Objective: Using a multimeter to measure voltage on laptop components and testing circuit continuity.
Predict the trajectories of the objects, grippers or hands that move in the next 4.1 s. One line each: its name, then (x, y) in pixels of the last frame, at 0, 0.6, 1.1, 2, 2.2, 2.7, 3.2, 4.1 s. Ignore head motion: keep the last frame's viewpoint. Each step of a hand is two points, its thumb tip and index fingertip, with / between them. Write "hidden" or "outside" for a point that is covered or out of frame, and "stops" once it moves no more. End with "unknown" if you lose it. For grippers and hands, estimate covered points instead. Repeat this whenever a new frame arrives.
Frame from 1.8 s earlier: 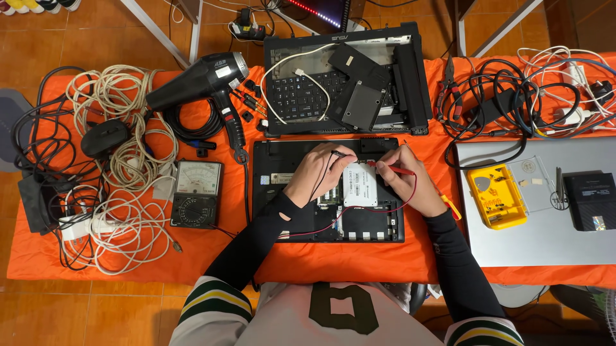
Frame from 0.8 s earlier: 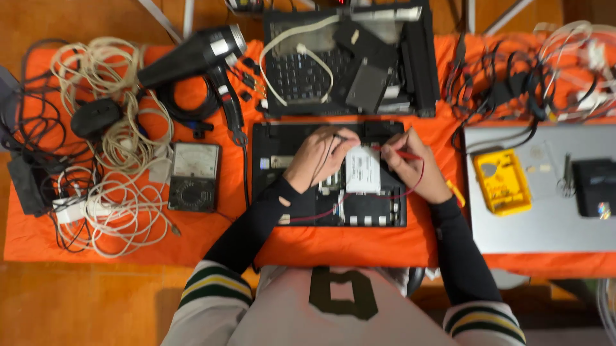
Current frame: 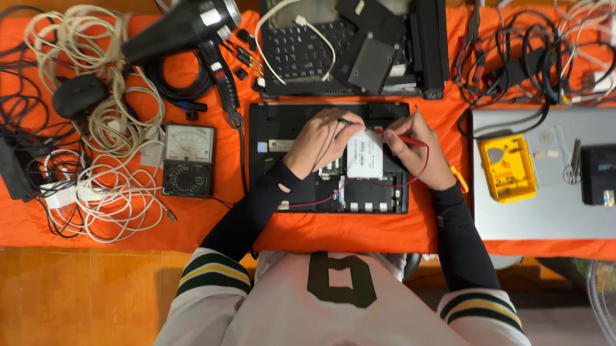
red multimeter probe: (404, 139) (404, 138) (406, 136) (407, 135) (407, 135) (404, 136) (400, 136) (265, 129)
left hand: (359, 127)/(357, 124) (354, 130)/(361, 127) (354, 128)/(361, 125) (355, 127)/(355, 123) (354, 126)/(356, 123) (357, 125)/(353, 122) (367, 147)/(386, 130) (258, 143)/(257, 135)
right hand: (387, 136)/(398, 133) (387, 134)/(400, 133) (389, 133)/(400, 132) (390, 132)/(401, 130) (390, 132)/(401, 130) (388, 133)/(399, 131) (384, 129)/(387, 120) (373, 124)/(370, 114)

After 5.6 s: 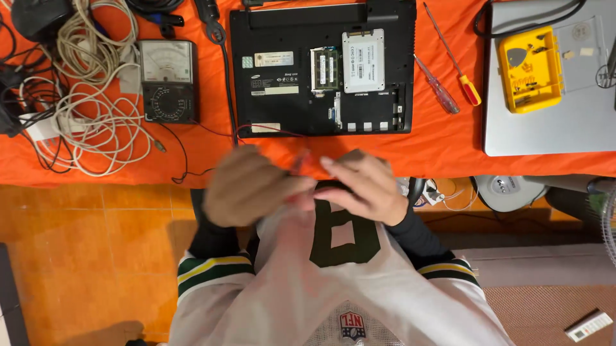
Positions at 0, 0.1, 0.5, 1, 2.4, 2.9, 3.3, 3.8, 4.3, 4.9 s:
red multimeter probe: (299, 165) (342, 198) (388, 175) (397, 136) (368, 148) (365, 148) (362, 147) (365, 150) (367, 146) (366, 141)
black multimeter probe: hidden (337, 172) (330, 177) (316, 126) (336, 98) (335, 99) (338, 101) stops
left hand: (309, 199)/(297, 177) (339, 199)/(354, 176) (322, 171)/(343, 152) (330, 134)/(313, 107) (342, 106)/(339, 102) (339, 107)/(339, 103) (339, 108)/(338, 105) (344, 112)/(333, 106) (342, 111)/(336, 106) (343, 113)/(332, 109)
right hand: (327, 185)/(334, 160) (332, 188)/(339, 172) (369, 166)/(371, 160) (386, 134)/(383, 128) (353, 135)/(349, 128) (350, 137)/(345, 131) (348, 138)/(344, 131) (349, 138)/(343, 132) (352, 135)/(345, 130) (351, 133)/(346, 126)

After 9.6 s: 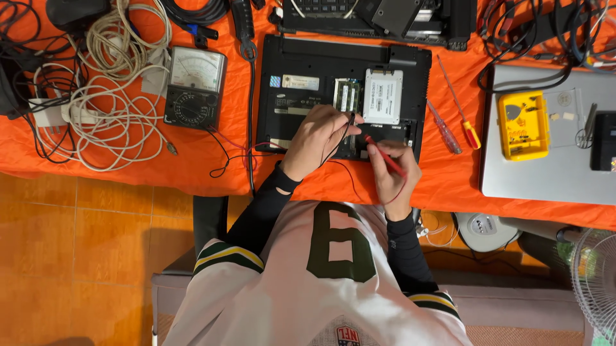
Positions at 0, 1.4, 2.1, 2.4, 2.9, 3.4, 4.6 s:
red multimeter probe: (387, 159) (370, 164) stops
right hand: (372, 147)/(381, 149) (355, 149)/(365, 154) stops

